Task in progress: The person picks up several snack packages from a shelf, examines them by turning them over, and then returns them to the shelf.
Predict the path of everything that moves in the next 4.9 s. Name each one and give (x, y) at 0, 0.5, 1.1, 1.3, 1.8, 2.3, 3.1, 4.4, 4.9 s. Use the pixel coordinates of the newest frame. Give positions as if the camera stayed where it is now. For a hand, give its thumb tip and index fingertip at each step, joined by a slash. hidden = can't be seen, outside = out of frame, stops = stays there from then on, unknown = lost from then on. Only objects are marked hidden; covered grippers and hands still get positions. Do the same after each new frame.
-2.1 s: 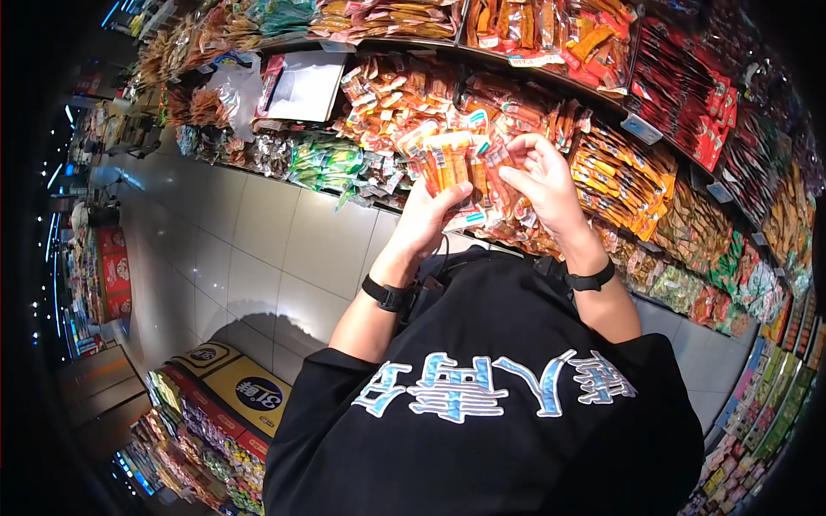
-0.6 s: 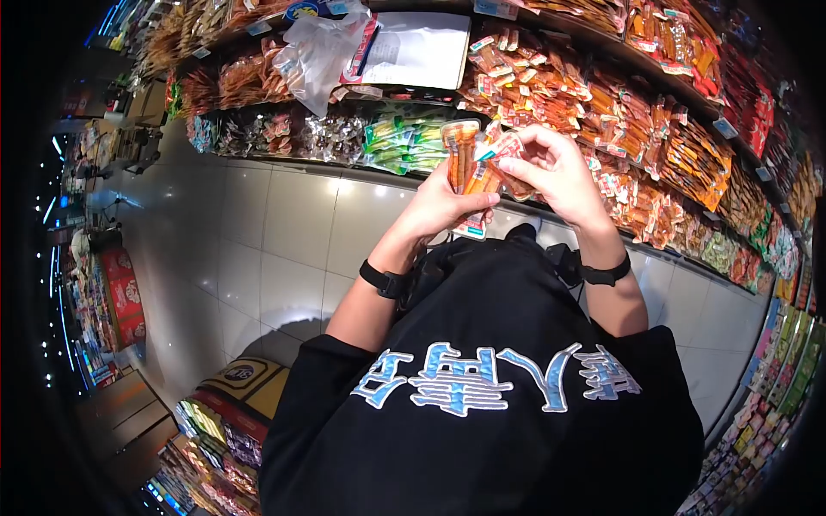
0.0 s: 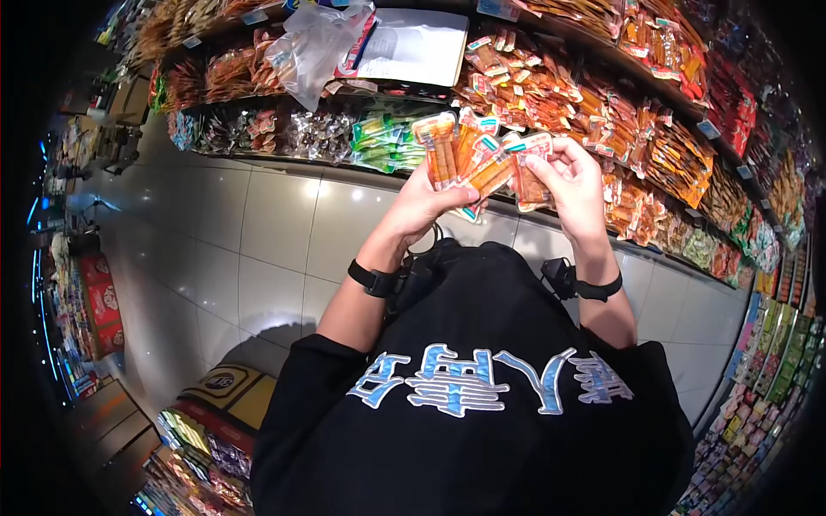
bunch of orange snack packets: (480, 163) (488, 167) (638, 213) (662, 231) (669, 257) (670, 274) (676, 278) (688, 266) (688, 264)
left hand: (476, 189)/(471, 154) (479, 171)/(466, 145) (639, 225)/(626, 194) (662, 238)/(650, 204) (672, 259)/(662, 228) (668, 285)/(660, 257) (675, 288)/(666, 260) (670, 282)/(665, 263) (677, 283)/(673, 258)
right hand: (532, 158)/(532, 148) (550, 182)/(550, 173) (665, 235)/(659, 209) (684, 255)/(681, 227) (679, 290)/(672, 266) (701, 274)/(692, 252) (693, 293)/(685, 270) (709, 268)/(705, 247) (725, 241)/(714, 227)

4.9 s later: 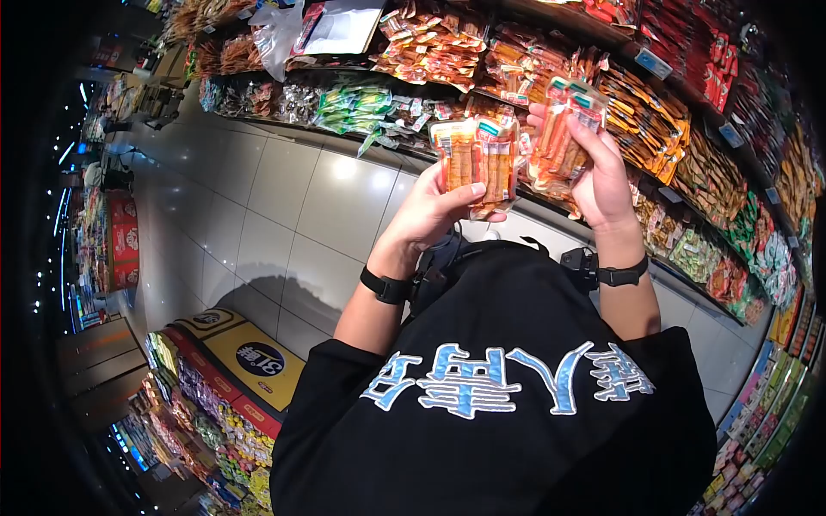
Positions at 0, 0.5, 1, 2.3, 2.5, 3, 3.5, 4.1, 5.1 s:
bunch of orange snack packets: (503, 157) (499, 169) (530, 159) (489, 157) (471, 144) (431, 52) (446, 19) hidden hidden
left hand: (484, 184)/(494, 158) (482, 178)/(485, 152) (476, 207)/(479, 188) (455, 150)/(469, 151) (437, 139)/(449, 139) (395, 82)/(405, 83) (351, 61)/(362, 64) (387, 44)/(398, 50) (448, 83)/(455, 85)
right hand: (572, 116)/(550, 103) (529, 156)/(513, 142) (542, 158)/(534, 132) (490, 157)/(494, 111) (463, 156)/(468, 101) (426, 57)/(437, 28) (434, 23)/(437, 1) (505, 41)/(515, 26) (500, 71)/(504, 44)

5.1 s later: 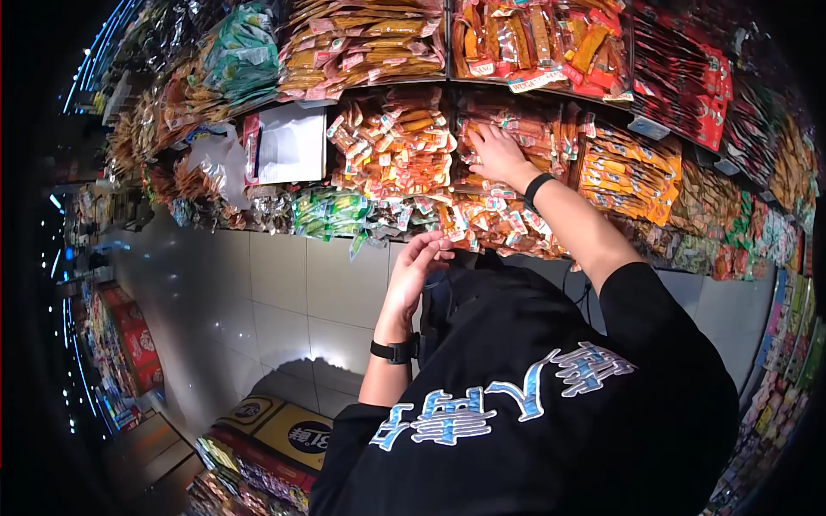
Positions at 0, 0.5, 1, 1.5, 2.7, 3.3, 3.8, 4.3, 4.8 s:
small stack of orange snack packets: hidden hidden (472, 146) (505, 132) (417, 219) (381, 234) (379, 247) (364, 257) (308, 305)
clear-wrapped orange snack packet: hidden hidden hidden hidden hidden (446, 220) (442, 244) (492, 250) (411, 293)
left hand: (436, 243)/(442, 235) (423, 273)/(429, 264) (418, 266)/(424, 253) (444, 262)/(448, 251) (434, 234)/(429, 211) (402, 240)/(392, 220) (395, 254)/(392, 236) (382, 270)/(380, 252) (321, 322)/(324, 299)
right hand: (478, 167)/(474, 131) (478, 158)/(471, 132) (479, 158)/(474, 133) (497, 124)/(495, 119) (445, 196)/(443, 172) (467, 225)/(461, 215) (483, 229)/(455, 238) (493, 211)/(480, 214) (417, 257)/(396, 259)

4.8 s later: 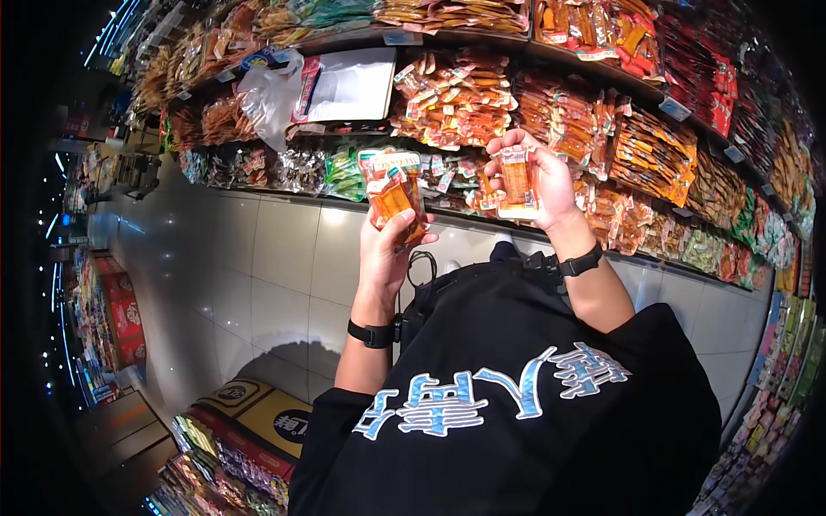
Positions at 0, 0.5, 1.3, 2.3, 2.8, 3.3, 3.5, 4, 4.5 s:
small stack of orange snack packets: (392, 193) (375, 224) (359, 225) (508, 116) (533, 115) (508, 115) (516, 107) (537, 96) (538, 69)
clear-wrapped orange snack packet: (516, 181) (453, 228) (404, 242) (541, 111) (582, 121) (586, 139) (573, 166) (587, 171) (618, 100)
left hand: (408, 211)/(407, 193) (395, 250)/(388, 228) (383, 250)/(371, 216) (539, 137)/(516, 105) (554, 136)/(540, 119) (535, 138)/(525, 126) (543, 137)/(530, 120) (560, 127)/(542, 103) (527, 73)/(548, 70)
right hand: (526, 145)/(510, 143) (471, 190)/(433, 197) (406, 236)/(395, 206) (529, 119)/(530, 93) (595, 117)/(570, 93) (621, 160)/(591, 113) (627, 115)/(598, 114) (587, 149)/(559, 147) (620, 95)/(597, 70)

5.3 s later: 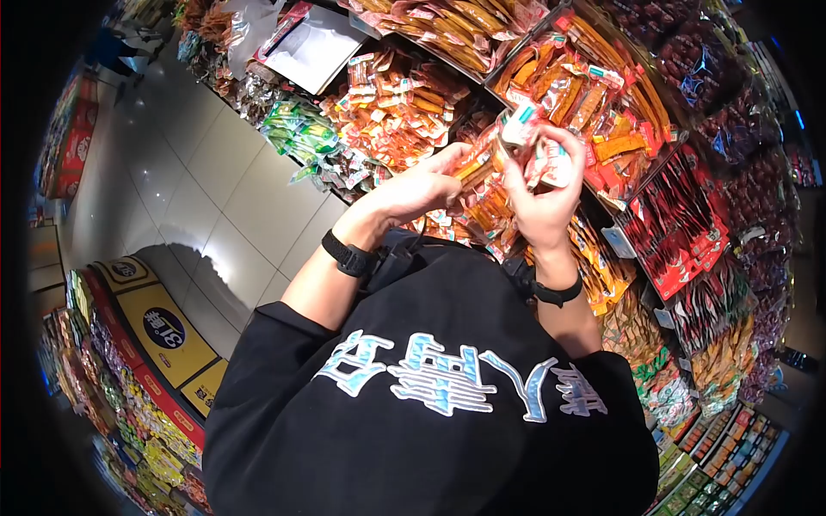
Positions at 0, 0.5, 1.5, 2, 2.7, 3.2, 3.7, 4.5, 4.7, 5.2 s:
small stack of orange snack packets: (496, 147) (459, 150) (457, 123) (470, 116) (507, 121) (507, 124) (450, 90) (464, 151) (450, 168) (377, 195)
clear-wrapped orange snack packet: (550, 165) (503, 176) (495, 205) (499, 200) (486, 194) (485, 193) (518, 176) (518, 183) (486, 183) hidden
left hand: (453, 200)/(488, 160) (444, 172)/(468, 140) (437, 128)/(457, 128) (436, 123)/(467, 123) (468, 145)/(482, 124) (476, 132)/(487, 129) (411, 109)/(433, 95) (447, 187)/(464, 168) (432, 204)/(445, 202) (378, 235)/(388, 226)
right hand: (504, 162)/(542, 130) (481, 182)/(492, 140) (481, 198)/(482, 165) (495, 192)/(486, 167) (493, 163)/(459, 176) (490, 178)/(461, 169) (535, 174)/(509, 133) (522, 179)/(528, 149) (478, 177)/(491, 151) (367, 195)/(382, 166)

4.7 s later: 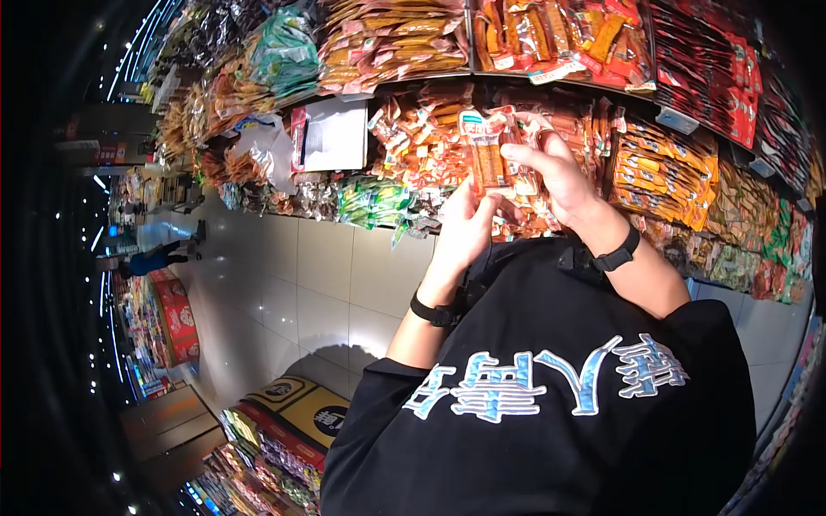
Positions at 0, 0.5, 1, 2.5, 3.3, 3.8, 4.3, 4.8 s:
small stack of orange snack packets: (487, 155) (455, 213) (363, 225) hidden hidden hidden hidden hidden
left hand: (495, 191)/(505, 184) (474, 243)/(480, 232) (364, 220)/(376, 204) (405, 206)/(413, 208) (449, 226)/(452, 229) (467, 197)/(466, 200) (448, 208)/(447, 208) (466, 220)/(468, 219)
right hand: (509, 147)/(508, 120) (445, 217)/(443, 188) (365, 213)/(371, 199) (476, 275)/(491, 260) (544, 369)/(555, 361) (526, 348)/(536, 343) (543, 330)/(551, 325) (603, 331)/(609, 324)

